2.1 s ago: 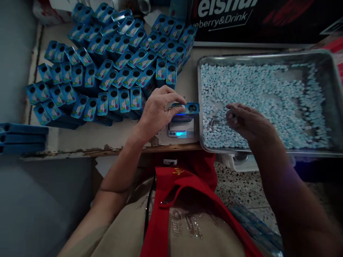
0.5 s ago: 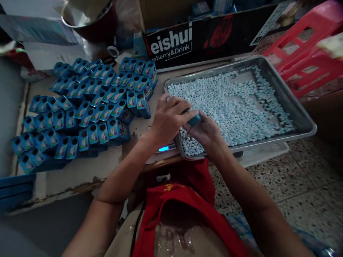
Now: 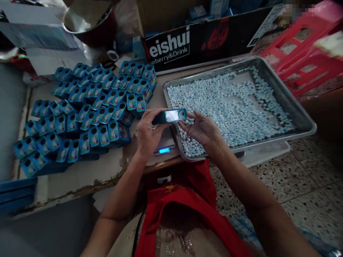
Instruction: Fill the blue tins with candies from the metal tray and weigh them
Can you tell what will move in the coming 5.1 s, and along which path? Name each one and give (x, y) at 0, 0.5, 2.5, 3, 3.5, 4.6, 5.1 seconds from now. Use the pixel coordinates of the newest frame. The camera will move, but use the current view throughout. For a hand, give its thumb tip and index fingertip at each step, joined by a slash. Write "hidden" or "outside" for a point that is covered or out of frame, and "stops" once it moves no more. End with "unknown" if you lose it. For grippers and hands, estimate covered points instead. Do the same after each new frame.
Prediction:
blue candy tin: (170, 116) (160, 131) (162, 131) (153, 136) outside (8, 179) (8, 179)
blue candy tin: (115, 133) (115, 133) (115, 133) (115, 133) (115, 133) (157, 136) (158, 133)
left hand: (170, 121)/(166, 111) (160, 140)/(150, 127) (164, 137)/(153, 124) (154, 141)/(147, 132) outside unknown

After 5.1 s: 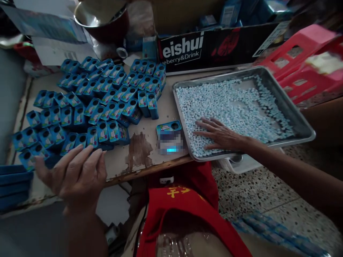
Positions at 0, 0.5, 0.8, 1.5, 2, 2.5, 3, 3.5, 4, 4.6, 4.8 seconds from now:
blue candy tin: (169, 130) (169, 130) (169, 130) (198, 116) (207, 117) (192, 117) (169, 130) stops
handful of pale blue candies: hidden hidden (220, 118) (228, 98) (227, 105) hidden hidden hidden hidden hidden hidden
left hand: (105, 158)/(105, 154) (144, 145)/(144, 138) (158, 143)/(145, 129) (200, 123)/(196, 110) (213, 124)/(208, 112) (196, 124)/(186, 112) (175, 137)/(165, 124) (149, 138)/(141, 127) (156, 140)/(146, 126) stops

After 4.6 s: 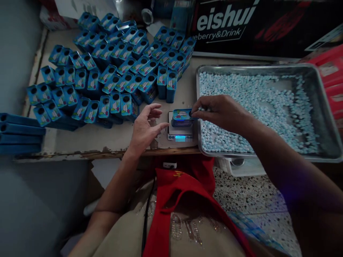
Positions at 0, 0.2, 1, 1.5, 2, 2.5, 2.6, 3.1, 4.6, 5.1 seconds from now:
blue candy tin: (183, 116) (183, 116) (183, 116) (183, 116) (183, 116) (183, 116) (183, 116) (186, 114) (11, 112) (11, 111)
blue candy tin: (126, 106) (126, 106) (126, 106) (126, 106) (126, 106) (126, 106) (126, 106) (126, 106) (169, 114) (182, 117)
left hand: (168, 125)/(161, 108) (166, 125)/(158, 108) (163, 126)/(153, 109) (168, 131)/(163, 115) (168, 129)/(163, 116) (179, 126)/(168, 107) (182, 126)/(171, 105) (187, 124)/(187, 105) (21, 112)/(20, 113) unknown
right hand: (186, 118)/(193, 115) (191, 119)/(194, 110) (211, 103)/(211, 100) (192, 114)/(192, 113) (200, 104)/(206, 105) (217, 121)/(212, 122) (218, 122)/(212, 122) (198, 114)/(190, 111) (175, 116)/(175, 118) (216, 129)/(223, 106)

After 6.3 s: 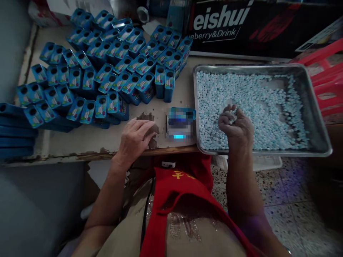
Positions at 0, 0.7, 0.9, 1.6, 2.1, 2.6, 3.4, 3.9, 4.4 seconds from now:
blue candy tin: (182, 116) (204, 104) (215, 101) (219, 102) (183, 111) (181, 113) stops
handful of pale blue candies: (230, 116) (239, 91) (250, 86) (244, 106) hidden hidden hidden hidden hidden
left hand: (154, 132)/(156, 124) (203, 113)/(202, 98) (216, 110)/(216, 94) (224, 111)/(216, 96) (190, 117)/(180, 105) (172, 121)/(161, 101) (153, 119)/(147, 111) (156, 114)/(150, 107) (150, 127)/(146, 119)
right hand: (237, 105)/(238, 105) (250, 71)/(238, 84) (267, 60)/(248, 73) (249, 94)/(252, 98) (228, 114)/(230, 111) (223, 108)/(225, 106) (280, 69)/(284, 69) (270, 58)/(263, 60) (212, 120)/(210, 120)

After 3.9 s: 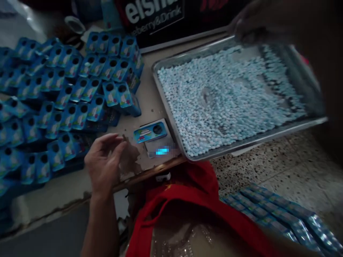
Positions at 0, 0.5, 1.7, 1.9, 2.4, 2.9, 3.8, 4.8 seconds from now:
blue candy tin: (151, 133) (151, 133) (151, 133) (151, 133) (154, 135) (156, 133) outside hidden
blue candy tin: (127, 98) (127, 98) (127, 98) (127, 98) (127, 98) (127, 98) hidden (155, 134)
left hand: (124, 145)/(116, 138) (122, 162)/(116, 154) (142, 148)/(128, 134) (148, 147)/(131, 130) (154, 143)/(143, 124) (157, 141)/(149, 121) outside unknown
right hand: (227, 37)/(221, 42) (189, 127)/(186, 127) (191, 118)/(200, 120) (190, 116)/(198, 118) (186, 111)/(184, 112) (180, 110)/(171, 105) unknown

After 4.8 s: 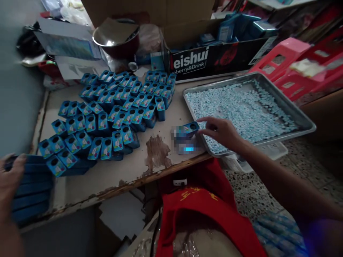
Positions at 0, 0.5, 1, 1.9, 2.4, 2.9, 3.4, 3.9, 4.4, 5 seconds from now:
blue candy tin: (188, 130) (182, 131) (182, 131) (193, 121) (218, 109) (220, 109) (187, 127) (191, 127) stops
handful of pale blue candies: hidden hidden hidden (228, 106) (239, 96) (241, 107) hidden hidden hidden hidden
right hand: (200, 127)/(199, 123) (198, 111)/(195, 101) (195, 112)/(194, 107) (232, 92)/(229, 102) (245, 70)/(226, 83) (243, 101)/(249, 99) (227, 110)/(230, 110) (224, 113)/(225, 112) (220, 118)/(217, 116) (212, 115)/(211, 119)

